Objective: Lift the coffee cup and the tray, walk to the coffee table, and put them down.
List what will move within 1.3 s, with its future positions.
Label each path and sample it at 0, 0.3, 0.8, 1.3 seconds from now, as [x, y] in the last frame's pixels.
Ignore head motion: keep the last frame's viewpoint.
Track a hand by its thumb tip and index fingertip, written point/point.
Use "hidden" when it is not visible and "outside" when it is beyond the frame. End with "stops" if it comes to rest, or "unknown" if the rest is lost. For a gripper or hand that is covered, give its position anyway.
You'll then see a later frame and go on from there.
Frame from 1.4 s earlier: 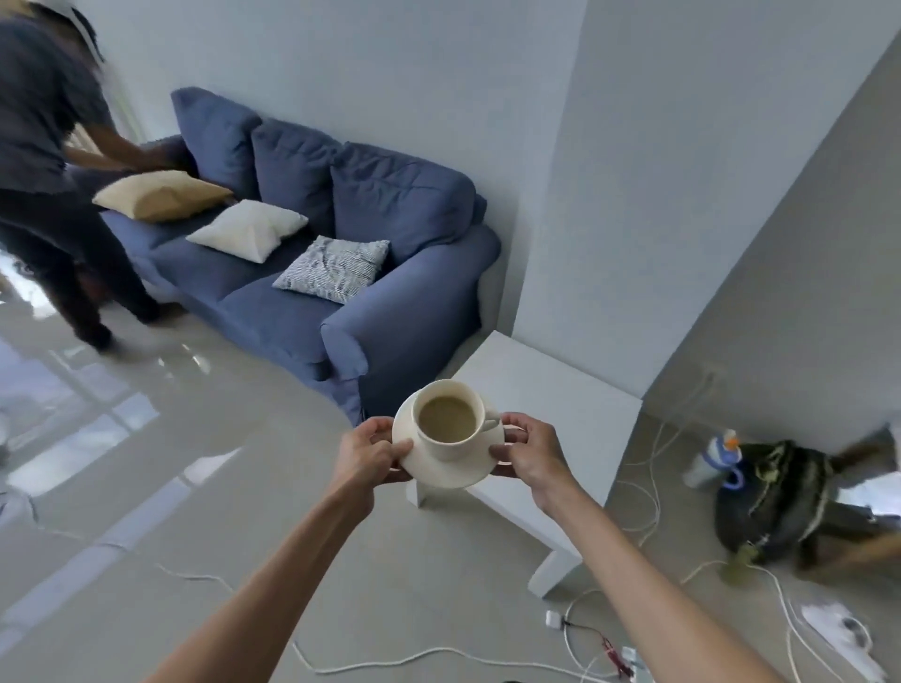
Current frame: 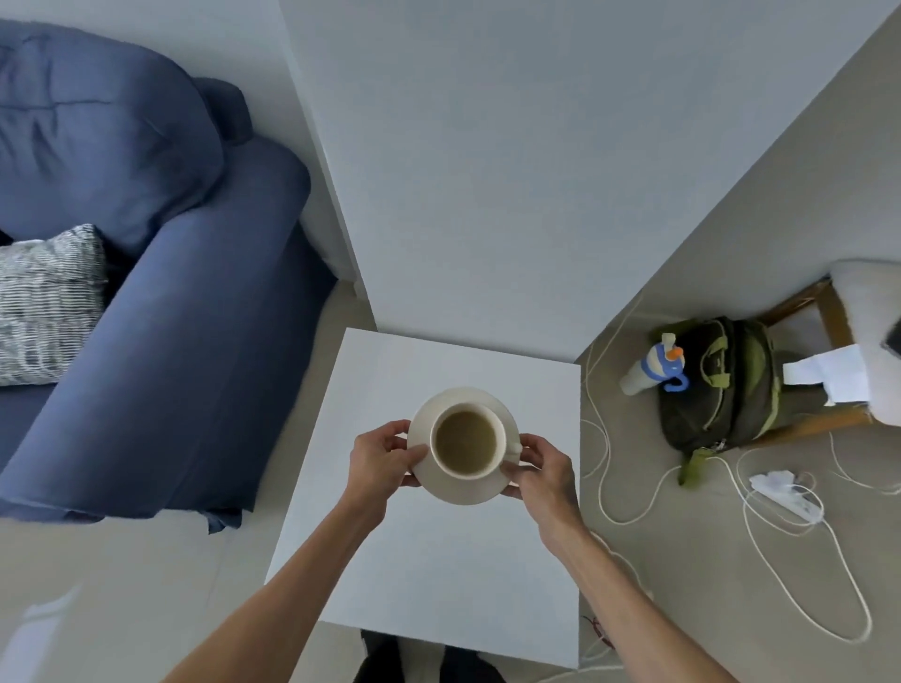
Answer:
white coffee cup: [467, 441] [473, 429] [461, 413] [455, 401]
white round saucer: [463, 448] [468, 433] [459, 420] [452, 409]
left hand: [423, 454]/[422, 434] [433, 434]/[434, 418] [431, 421]/[431, 408] [426, 409]/[424, 398]
right hand: [507, 468]/[508, 444] [497, 446]/[504, 434] [486, 428]/[491, 420] [476, 418]/[483, 410]

